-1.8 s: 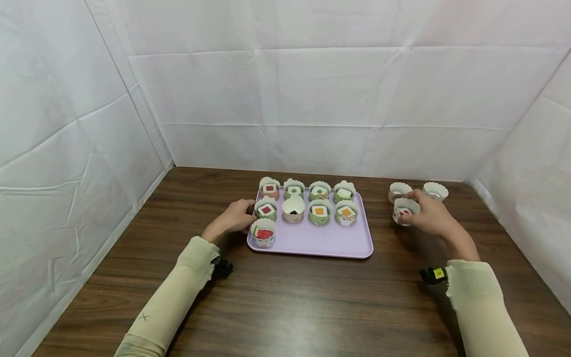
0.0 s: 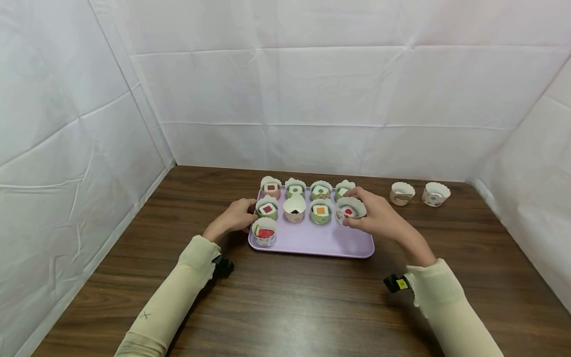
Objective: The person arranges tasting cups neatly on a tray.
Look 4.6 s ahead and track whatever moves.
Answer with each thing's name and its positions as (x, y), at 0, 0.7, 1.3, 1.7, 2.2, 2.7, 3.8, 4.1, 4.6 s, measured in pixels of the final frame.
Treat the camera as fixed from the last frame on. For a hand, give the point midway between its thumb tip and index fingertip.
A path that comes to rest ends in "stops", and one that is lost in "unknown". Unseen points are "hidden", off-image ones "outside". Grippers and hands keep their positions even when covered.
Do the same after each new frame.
white paper cup with red-centered sushi piece: (350, 210) (309, 217) (296, 231) stops
right hand: (343, 207) (305, 216) (292, 228) (290, 227) (291, 227) (293, 227) (356, 202) (380, 193) (399, 183)

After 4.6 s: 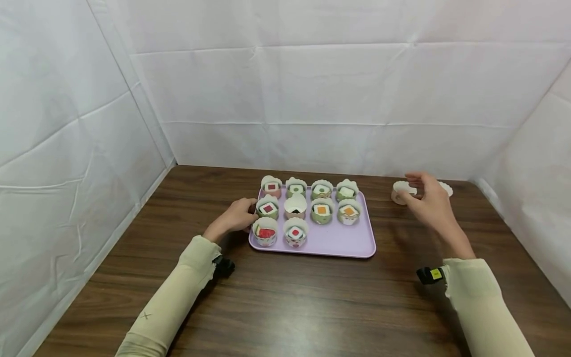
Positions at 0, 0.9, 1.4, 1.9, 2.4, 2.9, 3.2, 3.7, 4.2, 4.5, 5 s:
cream paper cup with red-centered sushi piece: (402, 192) (402, 192) (403, 194) (403, 194) (404, 193) (392, 194) (380, 200) (368, 207) (364, 208) (351, 214) (334, 221)
right hand: (401, 182) (397, 181) (400, 184) (399, 187) (399, 187) (385, 189) (374, 194) (363, 202) (357, 205) (345, 211) (329, 217)

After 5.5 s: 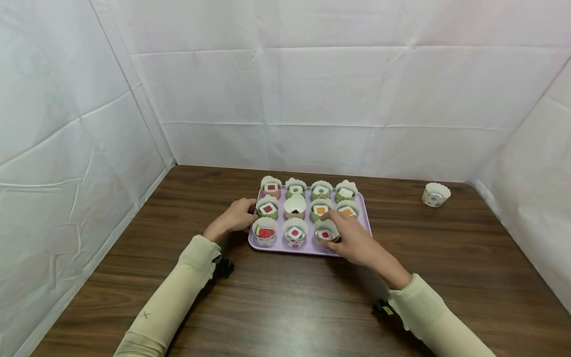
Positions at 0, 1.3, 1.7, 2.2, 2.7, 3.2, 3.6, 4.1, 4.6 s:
right hand: (324, 230) (324, 230) (326, 230) (341, 214) (358, 203) (372, 199) (386, 194) (416, 186) (436, 180)

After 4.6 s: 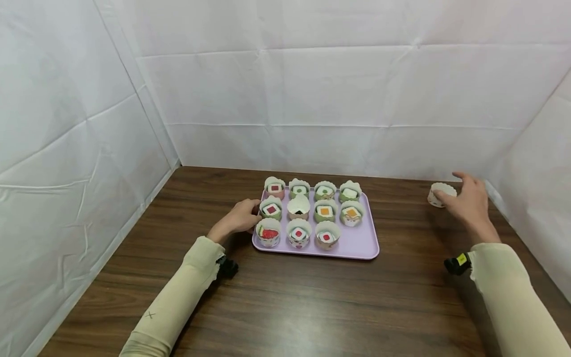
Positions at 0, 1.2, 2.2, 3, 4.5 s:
white paper cup with red-centered sushi piece: (441, 195) (440, 195) (443, 198) (421, 202) (386, 219)
right hand: (442, 180) (435, 182) (441, 193) (419, 195) (380, 215)

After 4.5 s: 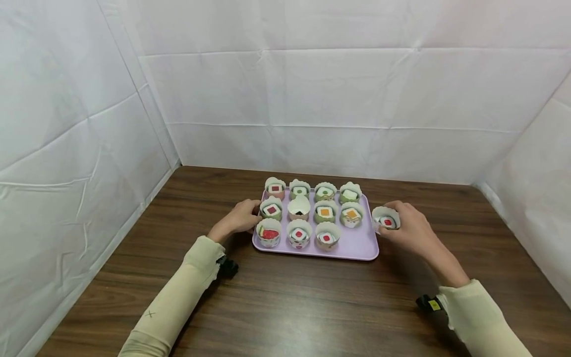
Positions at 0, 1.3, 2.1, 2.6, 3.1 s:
white paper cup with red-centered sushi piece: (386, 220) (358, 236) stops
right hand: (380, 216) (357, 228) (379, 206) (380, 205) unknown

